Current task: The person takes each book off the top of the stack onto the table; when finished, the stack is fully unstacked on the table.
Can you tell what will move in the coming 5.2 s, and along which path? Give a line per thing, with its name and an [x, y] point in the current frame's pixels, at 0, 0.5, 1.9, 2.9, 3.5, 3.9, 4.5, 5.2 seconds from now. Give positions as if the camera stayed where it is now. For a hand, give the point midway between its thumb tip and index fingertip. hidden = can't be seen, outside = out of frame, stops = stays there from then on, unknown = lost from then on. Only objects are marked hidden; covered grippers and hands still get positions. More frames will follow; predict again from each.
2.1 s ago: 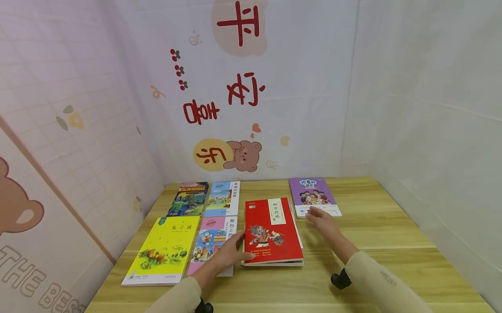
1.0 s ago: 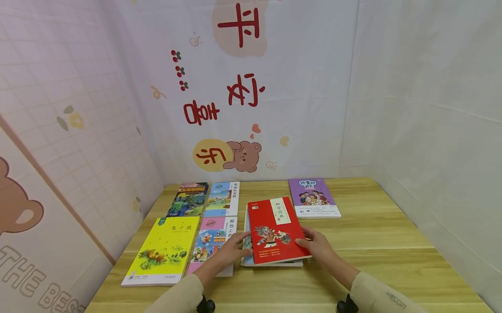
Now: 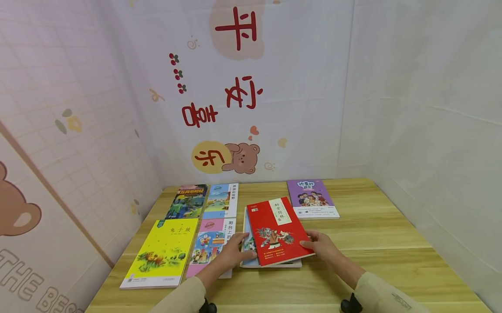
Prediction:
red book: [278, 231] [278, 229] [304, 205] [353, 195] [358, 199] [357, 200] stops
right hand: [303, 240] [305, 237] [330, 214] [380, 204] [387, 201] unknown

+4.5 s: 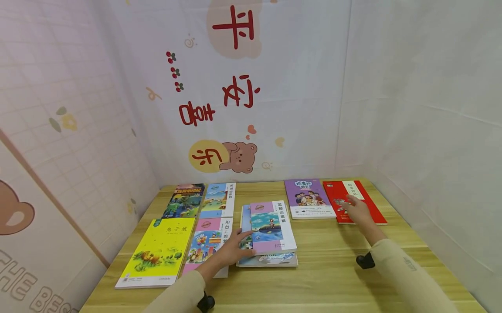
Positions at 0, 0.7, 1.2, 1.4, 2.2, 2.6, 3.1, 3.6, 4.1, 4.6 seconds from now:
pink book with whale cover: [272, 226] [272, 226] [272, 226] [270, 228] [277, 231] [281, 233] [291, 231] [311, 229] [321, 240] [322, 244]
left hand: [254, 243] [243, 246] [243, 248] unknown
right hand: [346, 200] [303, 223] [292, 235] [291, 237] [297, 242] [302, 243] [312, 242] [333, 241] [344, 253] [345, 258]

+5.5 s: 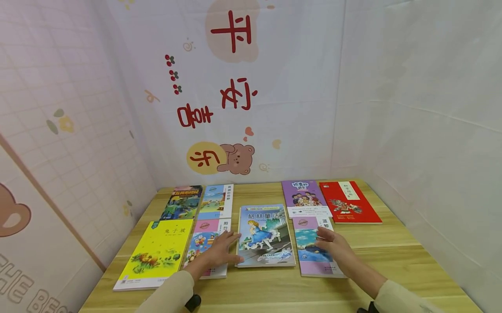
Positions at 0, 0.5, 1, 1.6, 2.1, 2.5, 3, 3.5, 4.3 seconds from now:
blue fairy tale book: [265, 234] [265, 234] [265, 234] [259, 233] [261, 233] [257, 231] [258, 229] [275, 227] [307, 228]
right hand: [318, 238] [295, 239] [293, 239] [294, 239] [293, 234] [289, 234] [295, 233] [308, 231] [336, 232]

